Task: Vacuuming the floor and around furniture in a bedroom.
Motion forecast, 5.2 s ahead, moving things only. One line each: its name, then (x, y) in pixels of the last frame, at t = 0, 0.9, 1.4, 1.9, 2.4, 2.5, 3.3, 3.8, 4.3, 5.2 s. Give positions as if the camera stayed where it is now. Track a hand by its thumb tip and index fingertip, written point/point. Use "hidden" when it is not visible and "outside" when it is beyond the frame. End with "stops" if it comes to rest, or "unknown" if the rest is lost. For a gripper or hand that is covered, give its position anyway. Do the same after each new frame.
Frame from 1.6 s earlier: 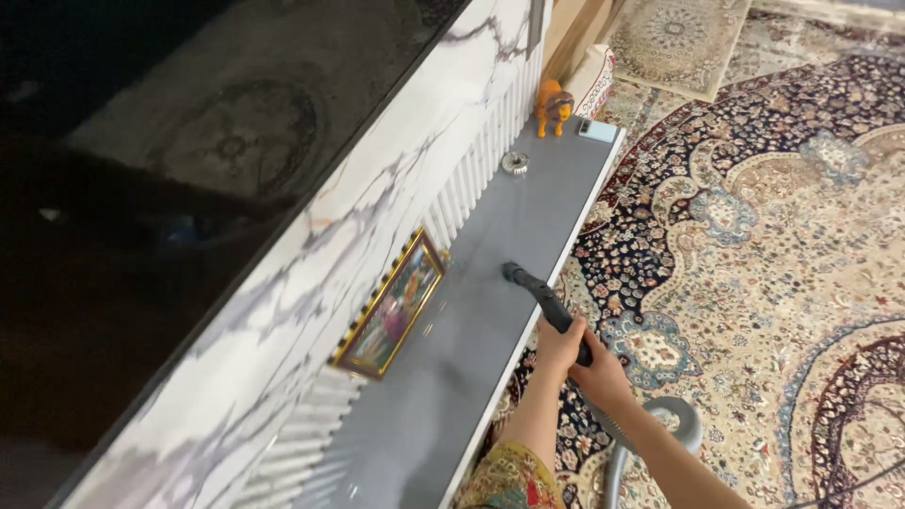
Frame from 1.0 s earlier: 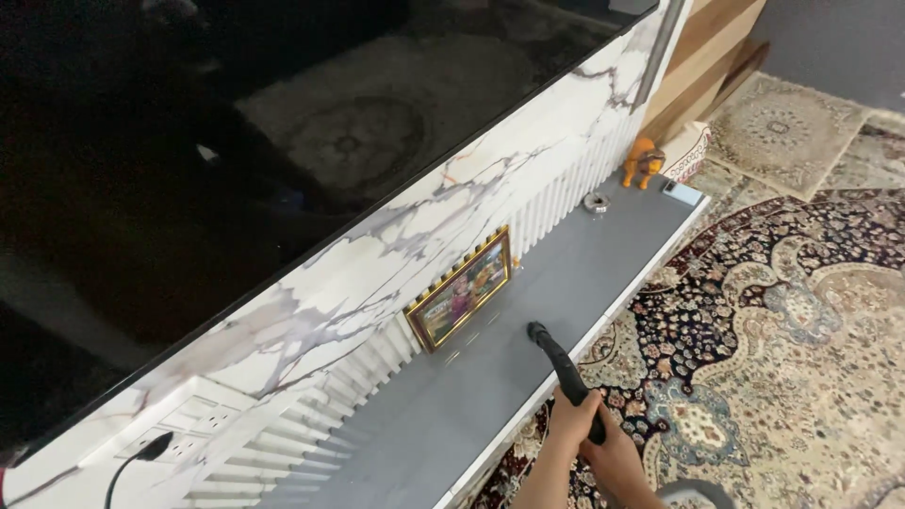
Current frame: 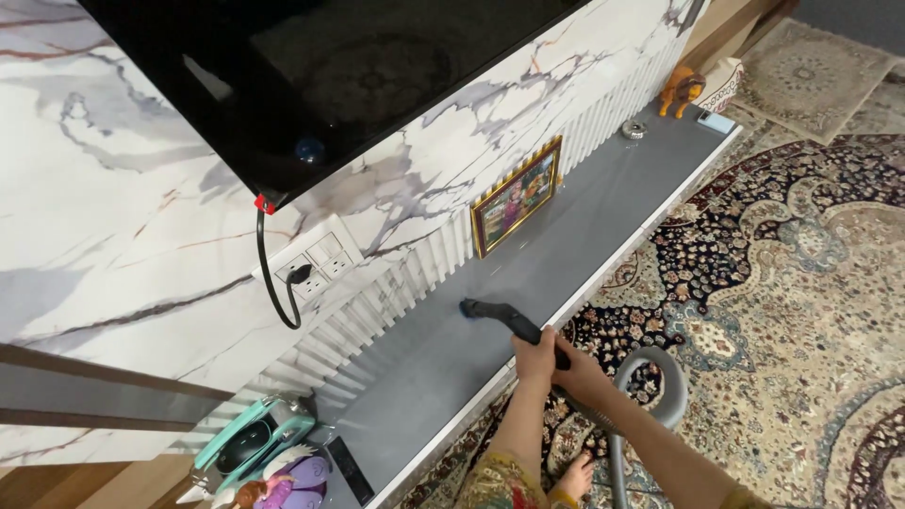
black vacuum handle with grey hose: (523, 328) (654, 215) (631, 234) (667, 178) (636, 189) (652, 196) (528, 290) (472, 346) (602, 278) (620, 242)
left hand: (550, 324)/(525, 329) (610, 258)/(605, 276) (648, 222)/(619, 238) (648, 216)/(650, 227) (609, 244)/(612, 256) (611, 243)/(614, 256) (499, 286)/(491, 305) (408, 349)/(426, 364) (455, 313)/(469, 328) (526, 266)/(530, 277)
right hand: (545, 376)/(548, 333) (648, 243)/(668, 215) (654, 270)/(657, 237) (664, 204)/(680, 179) (640, 212)/(645, 186) (663, 224)/(667, 198) (559, 314)/(548, 276) (520, 369)/(489, 329) (615, 317)/(623, 279) (647, 280)/(643, 244)

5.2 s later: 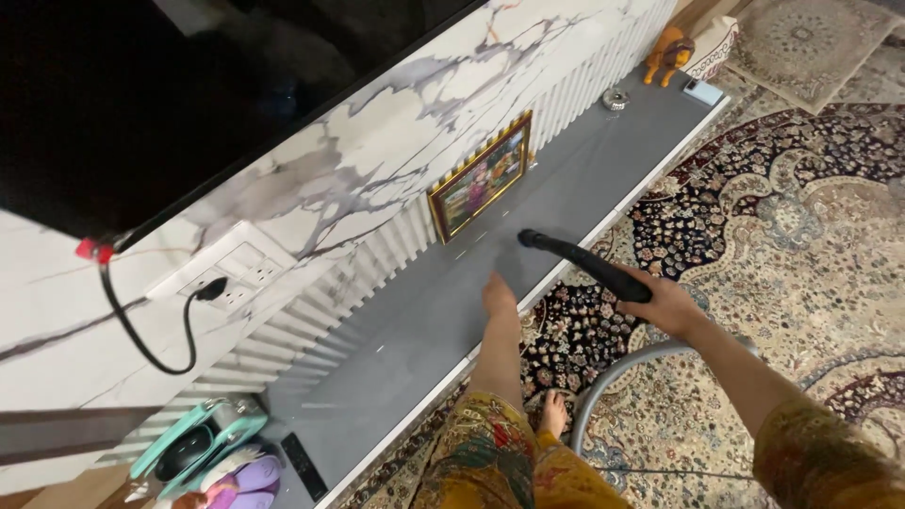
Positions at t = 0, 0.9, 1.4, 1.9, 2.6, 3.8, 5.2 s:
black vacuum handle with grey hose: (594, 266) (640, 168) (668, 117) (636, 130) (749, 122) (618, 279) outside
left hand: (494, 275)/(499, 284) (578, 199)/(586, 214) (553, 184)/(558, 195) (572, 175)/(578, 190) (580, 183)/(581, 197) (553, 275)/(559, 296) outside
right hand: (619, 312)/(619, 269) (656, 200)/(658, 172) (663, 140)/(673, 124) (649, 155)/(659, 139) (740, 152)/(754, 147) (636, 318)/(642, 301) outside

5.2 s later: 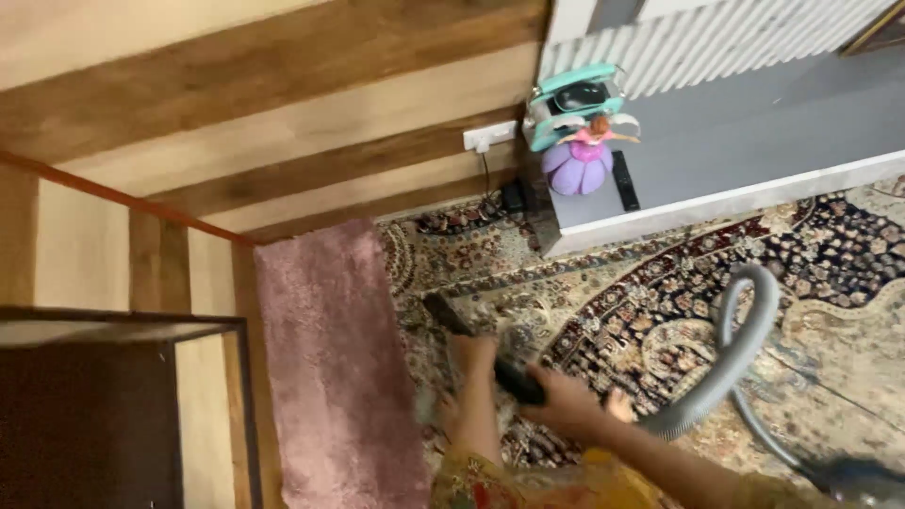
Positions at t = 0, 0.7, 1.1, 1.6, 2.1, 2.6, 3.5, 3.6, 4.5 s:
black vacuum handle with grey hose: (498, 368) (477, 272) (463, 260) (445, 281) (389, 330) (325, 366) (512, 338) (523, 326) (498, 349)
left hand: (488, 334)/(457, 336) (455, 294)/(455, 303) (441, 279)/(435, 285) (423, 300)/(413, 305) (366, 359)/(360, 365) (298, 398)/(308, 401) (411, 350)/(413, 360) (414, 348)/(415, 359) (409, 341)/(409, 352)
right hand: (520, 411)/(531, 381) (464, 287)/(465, 293) (450, 265)/(451, 270) (434, 284)/(431, 290) (372, 337)/(370, 344) (305, 379)/(313, 383) (491, 348)/(507, 353) (503, 332)/(519, 338) (484, 352)/(491, 360)

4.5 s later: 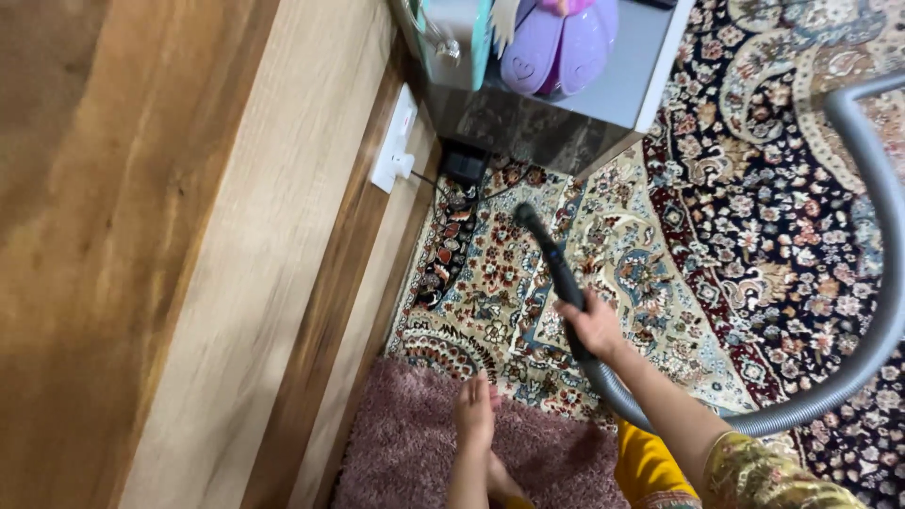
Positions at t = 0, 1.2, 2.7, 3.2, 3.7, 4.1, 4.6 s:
black vacuum handle with grey hose: (564, 283) outside outside hidden hidden hidden hidden
left hand: (482, 375)/(493, 382) outside unknown
right hand: (559, 302)/(568, 299) outside outside outside outside outside outside

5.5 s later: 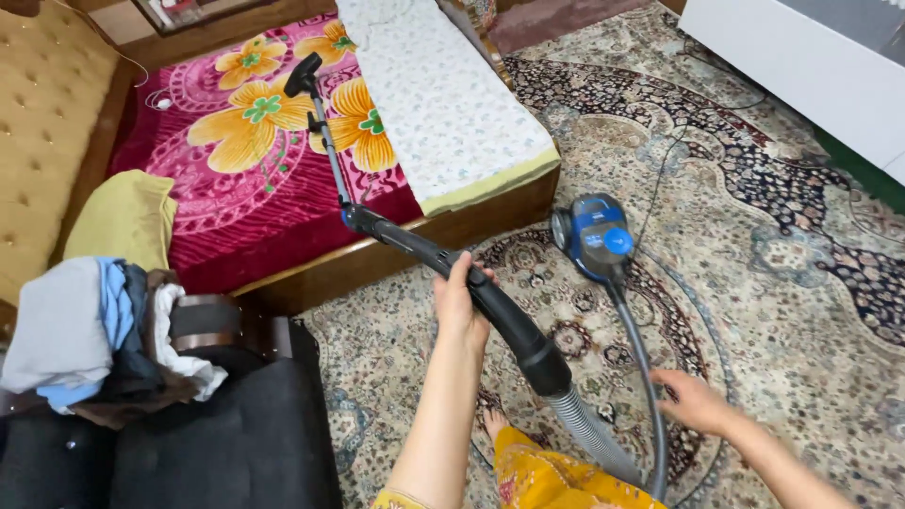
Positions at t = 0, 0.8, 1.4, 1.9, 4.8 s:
black vacuum handle with grey hose: (478, 286) (381, 149) (387, 103) (424, 94) (504, 118)
grey vacuum wand with black floor head: (325, 134) (325, 134) (325, 134) (325, 134) outside
left hand: (468, 259)/(464, 267) (300, 118)/(337, 105) (296, 76)/(325, 66) (381, 71)/(403, 68) (291, 45)/(308, 39)
right hand: (659, 406)/(650, 380) (387, 170)/(392, 179) (408, 115)/(407, 132) (432, 106)/(432, 120) (569, 165)/(576, 152)

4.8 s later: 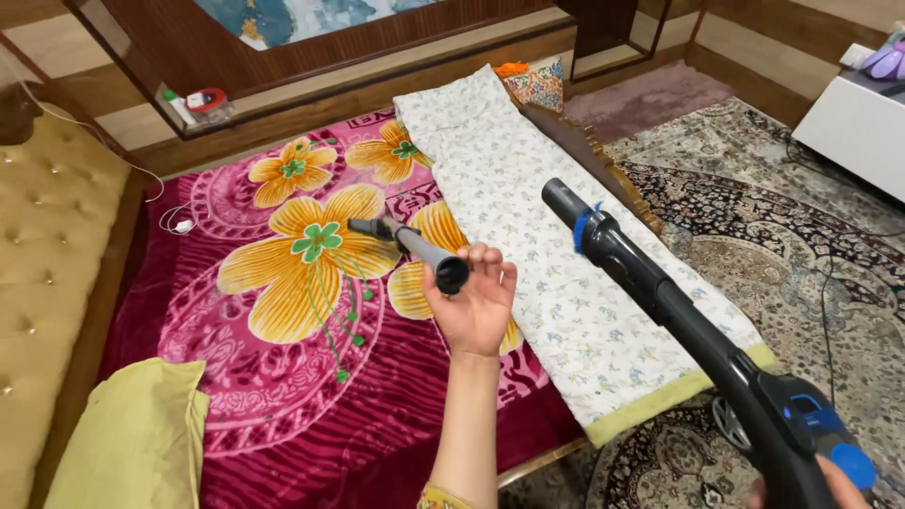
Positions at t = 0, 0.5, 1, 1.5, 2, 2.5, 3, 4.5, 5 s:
black vacuum handle with grey hose: (693, 332) (687, 381) (680, 377) (640, 394) (661, 459) outside outside outside outside
grey vacuum wand with black floor head: (410, 240) (496, 306) (475, 279) (435, 252) (431, 264) (413, 331) (432, 343) outside outside
left hand: (432, 260)/(465, 254) (473, 287)/(501, 286) (488, 266)/(508, 274) (492, 265)/(513, 277) (507, 300)/(515, 309) (490, 356)/(491, 378) (516, 366)/(511, 381) outside outside
right hand: (867, 491)/(863, 456) outside/(834, 470) outside/(816, 466) outside/(730, 446) outside outside outside unknown

